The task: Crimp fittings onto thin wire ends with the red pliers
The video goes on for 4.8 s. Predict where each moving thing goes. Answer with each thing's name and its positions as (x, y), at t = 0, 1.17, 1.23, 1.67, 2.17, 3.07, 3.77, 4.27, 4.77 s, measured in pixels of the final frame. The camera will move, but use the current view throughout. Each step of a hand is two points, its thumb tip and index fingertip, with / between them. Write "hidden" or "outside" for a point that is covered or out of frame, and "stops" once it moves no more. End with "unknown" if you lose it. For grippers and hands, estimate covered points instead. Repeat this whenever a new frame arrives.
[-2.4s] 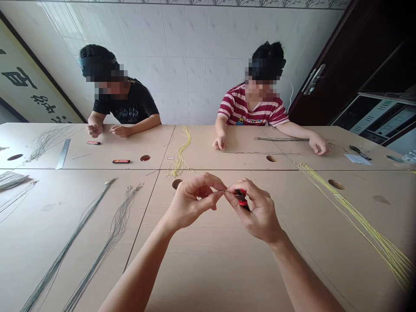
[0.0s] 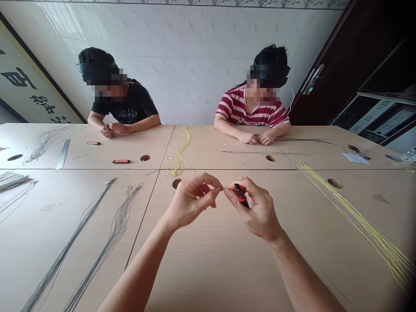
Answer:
red and black pliers: (242, 197) (248, 190) (250, 187) (269, 180) (263, 186) (249, 199) (250, 189) (237, 202) (243, 201)
thin gray wire: (223, 189) (219, 181) (218, 181) (209, 194) (202, 187) (223, 235) (218, 237) (224, 242) (218, 247)
left hand: (220, 188)/(221, 191) (202, 175)/(209, 180) (196, 174)/(203, 180) (150, 226)/(162, 218) unknown
right hand: (227, 192)/(229, 196) (235, 186)/(238, 191) (237, 185)/(240, 189) (253, 175)/(257, 182) (250, 185)/(253, 190) (236, 200)/(236, 202) (235, 190)/(233, 190) (226, 185)/(224, 192) (228, 186)/(228, 192)

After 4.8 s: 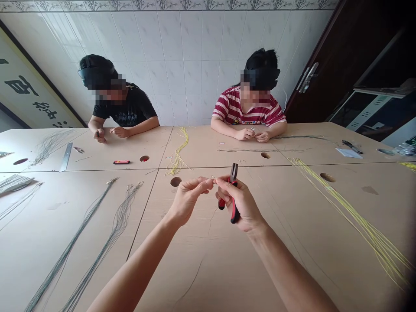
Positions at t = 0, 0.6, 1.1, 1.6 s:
thin gray wire: (209, 232) (207, 237) (208, 238) (207, 241)
left hand: (212, 181)/(215, 189) (206, 185)/(214, 184) (207, 187)/(214, 187) (208, 193)/(208, 202)
right hand: (217, 178)/(219, 184) (211, 183)/(215, 186) (208, 186)/(214, 190) (212, 182)/(214, 188)

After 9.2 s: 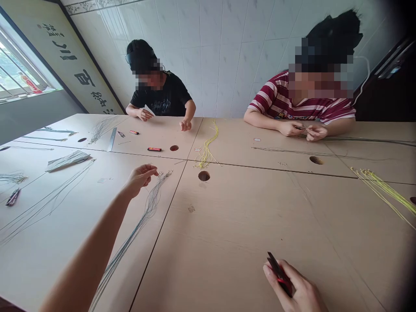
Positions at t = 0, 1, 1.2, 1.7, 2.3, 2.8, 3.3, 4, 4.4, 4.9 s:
red and black pliers: (281, 276) (199, 204) (201, 201) (214, 183) (278, 163) (358, 164) (311, 171) (317, 178) (303, 178) (304, 177)
thin gray wire: (144, 204) (163, 214) (158, 227) (171, 209) (208, 191) (245, 185) (240, 194) (273, 202) (268, 203) (258, 203)
left hand: (161, 172)/(157, 172) (180, 191)/(179, 192) (165, 199)/(159, 189) (168, 213)/(155, 201) (168, 213)/(154, 201) unknown
right hand: (266, 266)/(267, 274) (188, 204)/(190, 207) (191, 201)/(193, 205) (210, 185)/(215, 188) (266, 162)/(267, 166) (337, 151)/(336, 157) (298, 154)/(296, 158) (296, 158)/(296, 164) (288, 158)/(287, 162) (296, 156)/(291, 146)

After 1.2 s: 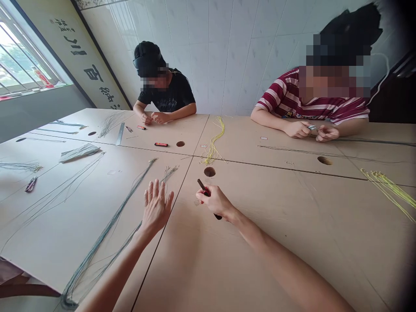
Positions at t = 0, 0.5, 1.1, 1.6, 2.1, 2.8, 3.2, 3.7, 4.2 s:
red and black pliers: (207, 194) (221, 178) (286, 161) (369, 162) (321, 167) (327, 172) (313, 172) stops
thin gray wire: (166, 217) (178, 201) (214, 186) (251, 181) (247, 188) (281, 195) (276, 196) (266, 196) (258, 205)
left hand: (172, 192)/(166, 182) (175, 205)/(162, 193) (174, 205)/(161, 193) unknown
right hand: (198, 194)/(199, 198) (217, 179)/(221, 183) (274, 159)/(275, 163) (348, 149)/(347, 156) (308, 150)/(306, 154) (307, 153)/(306, 159) (298, 153)/(298, 157) (306, 152)/(302, 141) (291, 157)/(289, 152)

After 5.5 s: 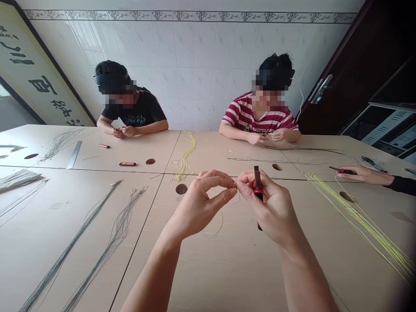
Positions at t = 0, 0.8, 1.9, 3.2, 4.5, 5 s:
left hand: (235, 189)/(239, 193) (238, 186)/(231, 184) (231, 184)/(228, 187) (237, 187)/(233, 192) stops

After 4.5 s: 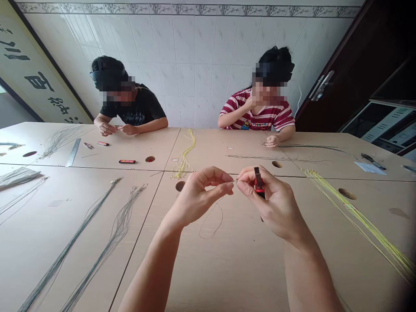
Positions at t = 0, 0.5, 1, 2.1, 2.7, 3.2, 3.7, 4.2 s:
red and black pliers: (259, 189) (258, 188) (255, 189) (255, 188) (257, 188) (267, 182) (265, 184) (264, 191)
thin gray wire: (217, 229) (216, 229) (216, 229) (216, 229) (216, 228) (225, 175) (200, 165) (193, 174)
left hand: (235, 184)/(233, 186) (236, 186)/(232, 187) (233, 182)/(230, 189) (232, 183)/(231, 188) (234, 181)/(230, 190) (198, 180)/(198, 214) (117, 148)/(134, 122) (81, 160)/(100, 144)
right hand: (240, 182)/(244, 190) (239, 184)/(242, 191) (236, 185)/(239, 191) (237, 183)/(242, 188) (239, 183)/(243, 189) (251, 172)/(255, 180) (248, 176)/(250, 182) (248, 179)/(246, 184)

